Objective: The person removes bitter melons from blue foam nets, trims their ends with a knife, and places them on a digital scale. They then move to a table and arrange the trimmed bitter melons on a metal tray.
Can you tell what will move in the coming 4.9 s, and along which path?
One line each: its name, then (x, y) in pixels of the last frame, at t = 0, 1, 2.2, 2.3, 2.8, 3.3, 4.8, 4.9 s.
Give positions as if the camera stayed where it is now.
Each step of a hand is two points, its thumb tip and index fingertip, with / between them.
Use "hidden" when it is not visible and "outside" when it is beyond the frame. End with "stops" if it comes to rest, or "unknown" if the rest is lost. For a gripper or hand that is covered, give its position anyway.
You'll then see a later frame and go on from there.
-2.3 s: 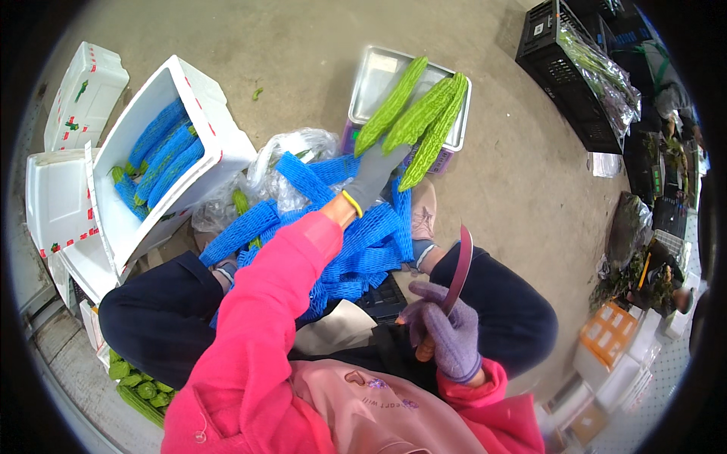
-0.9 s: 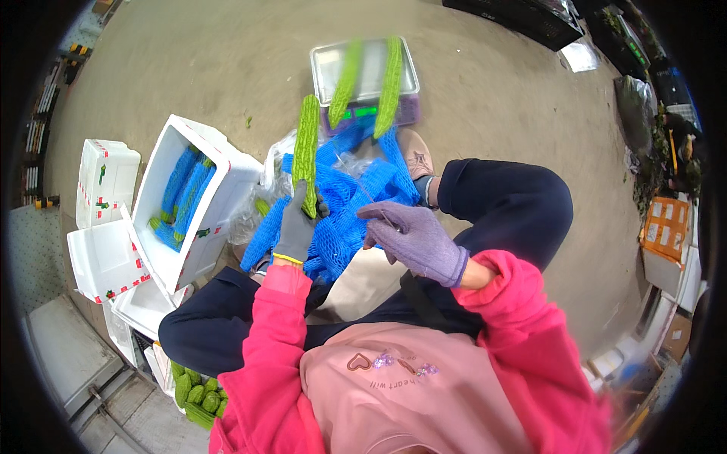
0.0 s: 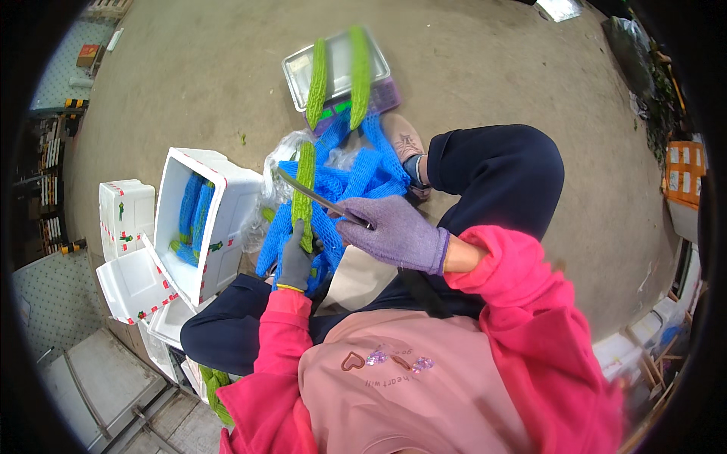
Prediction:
curved knife with wooden handle: (329, 205) (328, 220) (328, 229) (328, 230) (329, 231) (333, 231) (337, 199) (337, 199)
thick green bitter melon: (303, 193) (314, 190) (321, 188) (321, 187) (322, 188) (326, 188) (319, 189) (319, 189)
left hand: (297, 221)/(312, 228) (314, 212)/(329, 214) (327, 212)/(337, 215) (326, 212)/(336, 215) (330, 210)/(337, 215) (334, 212)/(346, 212) (309, 210)/(333, 208) (309, 211)/(333, 210)
right hand: (340, 231)/(334, 216) (337, 235)/(343, 231) (342, 238)/(341, 231) (343, 239)/(343, 232) (346, 239)/(349, 234) (351, 241)/(346, 226) (344, 224)/(340, 220) (345, 223)/(340, 220)

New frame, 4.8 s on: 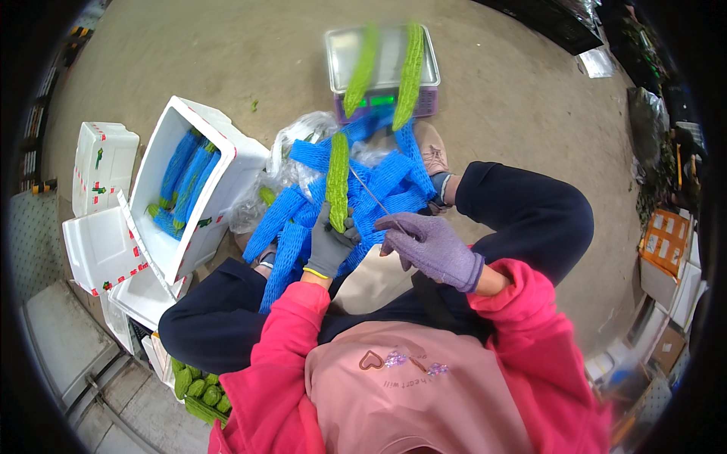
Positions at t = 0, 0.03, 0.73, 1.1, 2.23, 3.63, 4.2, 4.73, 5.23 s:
curved knife with wooden handle: (381, 205) (380, 206) (425, 210) (453, 165) (435, 176) (433, 177) (427, 184) (426, 183) (426, 191)
thick green bitter melon: (337, 182) (338, 182) (336, 198) (354, 215) (384, 246) (375, 250) (352, 233) (351, 232) (341, 231)
left hand: (323, 202)/(348, 206) (323, 203)/(349, 207) (305, 238)/(344, 249) (308, 273)/(352, 287) (365, 287)/(377, 270) (347, 257)/(379, 273) (329, 243)/(357, 249) (320, 240)/(362, 262) (314, 240)/(356, 264)
right hand: (387, 235)/(376, 228) (387, 235)/(377, 228) (408, 204)/(397, 196) (436, 152)/(425, 151) (417, 172)/(408, 179) (419, 176)/(408, 181) (413, 184)/(400, 188) (412, 186)/(400, 190) (410, 190)/(399, 191)

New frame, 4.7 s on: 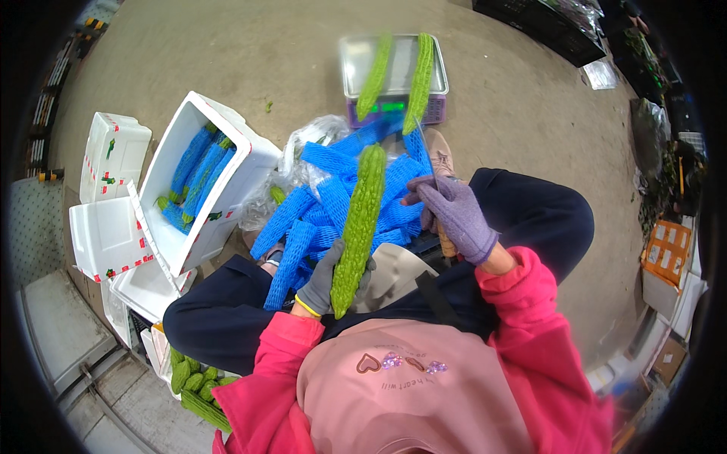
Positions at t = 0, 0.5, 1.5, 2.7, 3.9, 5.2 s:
curved knife with wooden handle: (434, 182) (434, 189) (448, 175) (475, 166) (474, 173) (490, 173)
thick green bitter melon: (360, 229) (350, 226) (381, 225) (346, 226) (357, 216) (406, 67)
left hand: (330, 235)/(370, 260) (324, 235)/(364, 259) (372, 269)/(353, 262) (323, 248)/(362, 261) (345, 237)/(370, 250) (415, 93)/(392, 87)
right hand: (421, 183)/(410, 188) (419, 187)/(408, 189) (432, 171)/(421, 170) (459, 156)/(445, 172) (460, 170)/(442, 190) (475, 175)/(457, 203)

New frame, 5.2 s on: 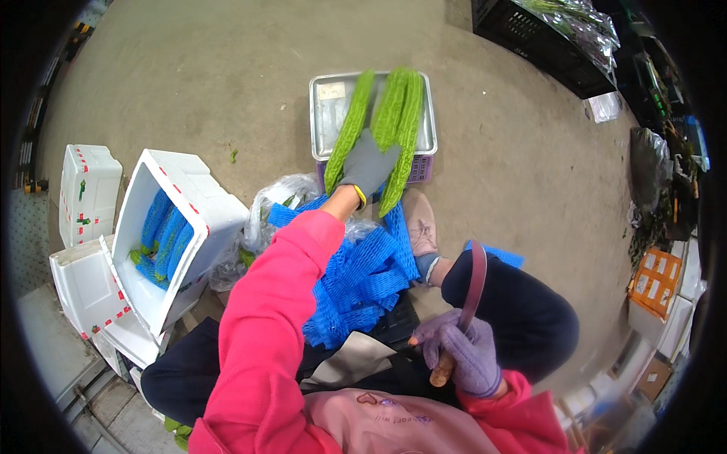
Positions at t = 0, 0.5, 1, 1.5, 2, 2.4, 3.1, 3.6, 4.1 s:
curved knife with wooden handle: (468, 312) (457, 317) (451, 318) (452, 330) (445, 333) (442, 334) (461, 337) (600, 338) (595, 325)
slender green bitter melon: (349, 129) (354, 118) (353, 128) (277, 225) (289, 269) (296, 269) (310, 261) stops
left hand: (398, 149)/(371, 138) (355, 152)/(318, 130) (349, 170)/(352, 182) (289, 262)/(297, 271) (298, 292)/(305, 303) (309, 291)/(312, 299) (306, 287)/(296, 283) (324, 243)/(305, 232) (419, 148)/(369, 106)
right hand: (448, 324)/(426, 337) (436, 328)/(416, 334) (428, 328)/(412, 338) (429, 339)/(410, 349) (426, 338)/(411, 346) (424, 338)/(408, 346) (442, 341)/(420, 350) (609, 330)/(581, 325) (589, 326)/(562, 328)

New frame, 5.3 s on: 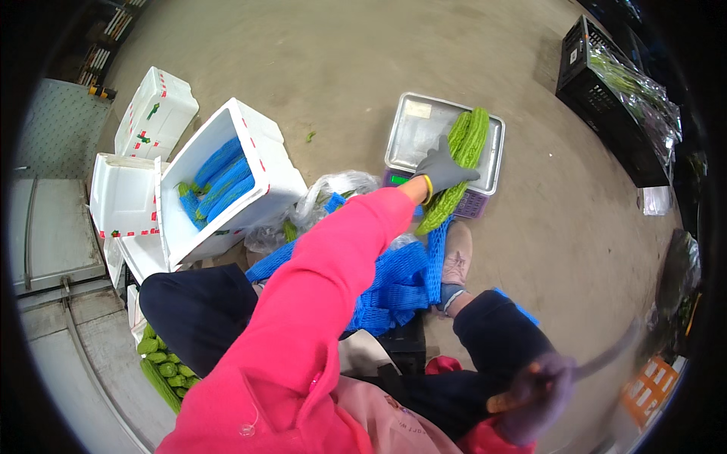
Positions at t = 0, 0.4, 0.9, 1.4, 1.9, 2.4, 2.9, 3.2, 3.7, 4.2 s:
curved knife with wooden handle: (571, 376) (560, 383) (492, 412) (419, 359) (313, 342) (390, 294) (400, 257) (390, 263) (374, 268) (374, 268)
thick green bitter melon: (453, 145) hidden hidden hidden (188, 325) (193, 330) (203, 325) (205, 322) (165, 284) (210, 210)
long green bitter melon: (459, 170) (396, 246) (293, 286) (192, 335) (174, 342) (175, 345) (185, 340) (196, 351) (146, 316) (181, 220)
left hand: (473, 177)/(441, 135) (413, 239)/(412, 213) (290, 294)/(302, 246) (174, 337)/(200, 308) (158, 337)/(182, 319) (155, 340)/(182, 314) (165, 329)/(195, 315) (171, 329)/(200, 315) (121, 293)/(162, 277) (162, 214)/(217, 220)
right hand: (573, 368)/(545, 369) (576, 366)/(553, 358) (535, 349)/(512, 328) (468, 274)/(454, 256) (335, 265)/(337, 274) (386, 262)/(388, 272) (398, 261)/(405, 263) (391, 260)/(405, 256) (551, 269)/(566, 228) (579, 319)/(575, 320)

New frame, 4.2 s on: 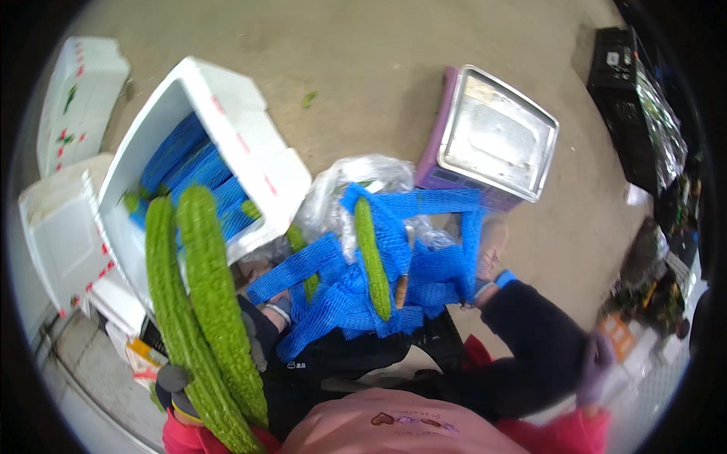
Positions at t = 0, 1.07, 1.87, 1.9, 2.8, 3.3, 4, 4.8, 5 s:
thick green bitter melon: (219, 301) outside hidden hidden hidden (649, 389) (599, 434) (577, 447) outside
long green bitter melon: (182, 335) outside hidden hidden hidden (656, 386) (605, 432) (582, 445) outside
left hand: (168, 376)/(229, 301) outside unknown
right hand: (594, 341)/(592, 341) (541, 369)/(542, 358) (561, 419)/(540, 411) (558, 422)/(537, 416) (567, 401)/(558, 394) (548, 427)/(541, 422) (537, 432)/(536, 426) outside outside

